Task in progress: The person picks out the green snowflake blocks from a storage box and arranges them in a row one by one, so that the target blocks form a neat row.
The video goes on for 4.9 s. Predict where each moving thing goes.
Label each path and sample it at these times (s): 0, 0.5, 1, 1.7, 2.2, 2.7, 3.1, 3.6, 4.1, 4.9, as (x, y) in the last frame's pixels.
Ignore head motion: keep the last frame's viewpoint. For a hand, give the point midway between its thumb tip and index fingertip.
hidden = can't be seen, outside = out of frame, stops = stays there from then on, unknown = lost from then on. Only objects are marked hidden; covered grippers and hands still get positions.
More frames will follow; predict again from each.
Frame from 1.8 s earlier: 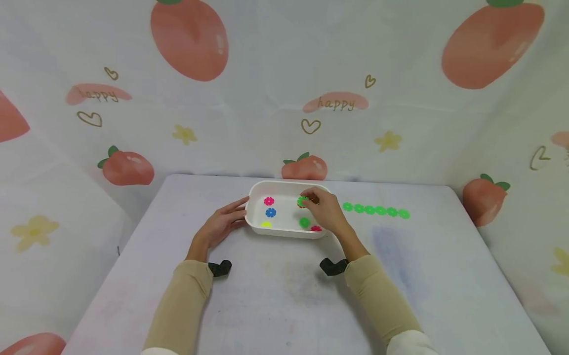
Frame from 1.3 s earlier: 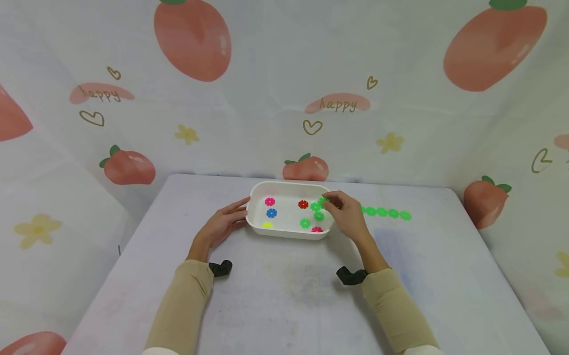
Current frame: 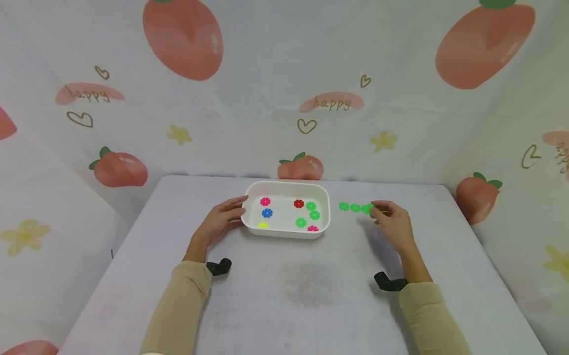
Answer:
green snowflake block: (369, 208) (385, 205) (405, 206) (411, 213) stops
right hand: (370, 206) (390, 204) (412, 204) (416, 210) (416, 211) (403, 200) (388, 196) (370, 197) (350, 197) (321, 198)

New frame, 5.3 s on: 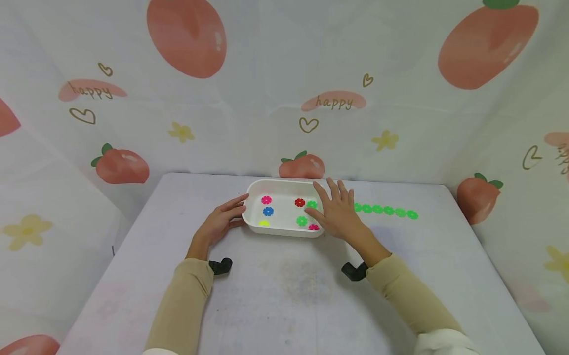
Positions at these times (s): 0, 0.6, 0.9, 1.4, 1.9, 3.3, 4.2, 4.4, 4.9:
green snowflake block: (302, 221) (302, 221) (302, 221) hidden hidden (285, 213) (280, 203) (282, 198) (294, 193)
right hand: (309, 197) (294, 197) (288, 198) (281, 203) (275, 202) (279, 215) (277, 203) (278, 197) (291, 192)

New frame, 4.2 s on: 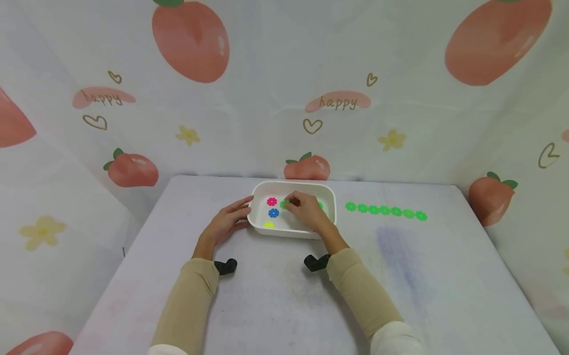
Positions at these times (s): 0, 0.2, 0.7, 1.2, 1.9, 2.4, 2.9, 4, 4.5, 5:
green snowflake block: (284, 204) (286, 199) (298, 195) (316, 194) (341, 193) (360, 196) (379, 196) (425, 206) (433, 213) hidden
right hand: (281, 205) (282, 199) (295, 194) (314, 193) (342, 191) (361, 193) (381, 192) (431, 205) (439, 211) unknown

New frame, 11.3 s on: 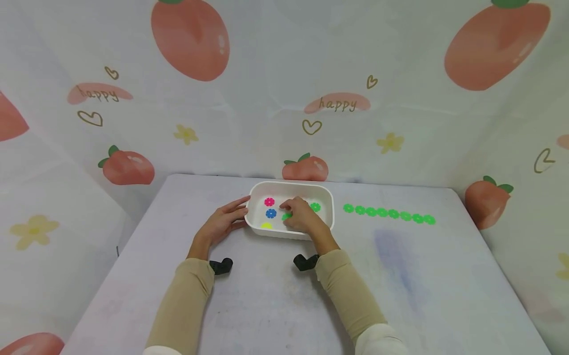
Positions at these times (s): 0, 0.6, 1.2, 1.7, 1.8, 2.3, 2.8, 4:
green snowflake block: (287, 216) (288, 210) (289, 203) (299, 198) (302, 197) (320, 193) (339, 195) (373, 204)
right hand: (279, 216) (278, 215) (283, 202) (295, 196) (298, 196) (317, 192) (337, 192) (374, 201)

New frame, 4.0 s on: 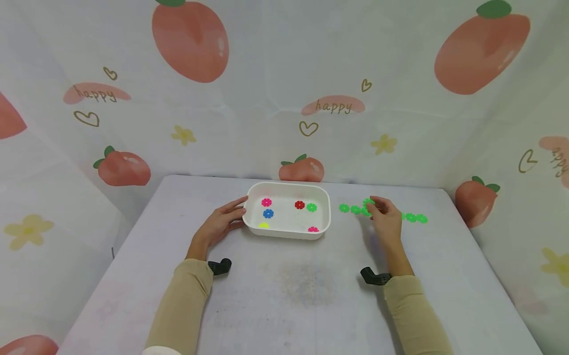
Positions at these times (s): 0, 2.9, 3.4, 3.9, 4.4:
green snowflake block: (368, 203) (433, 219) stops
right hand: (369, 200) (435, 215) (420, 207) (399, 200) (380, 198)

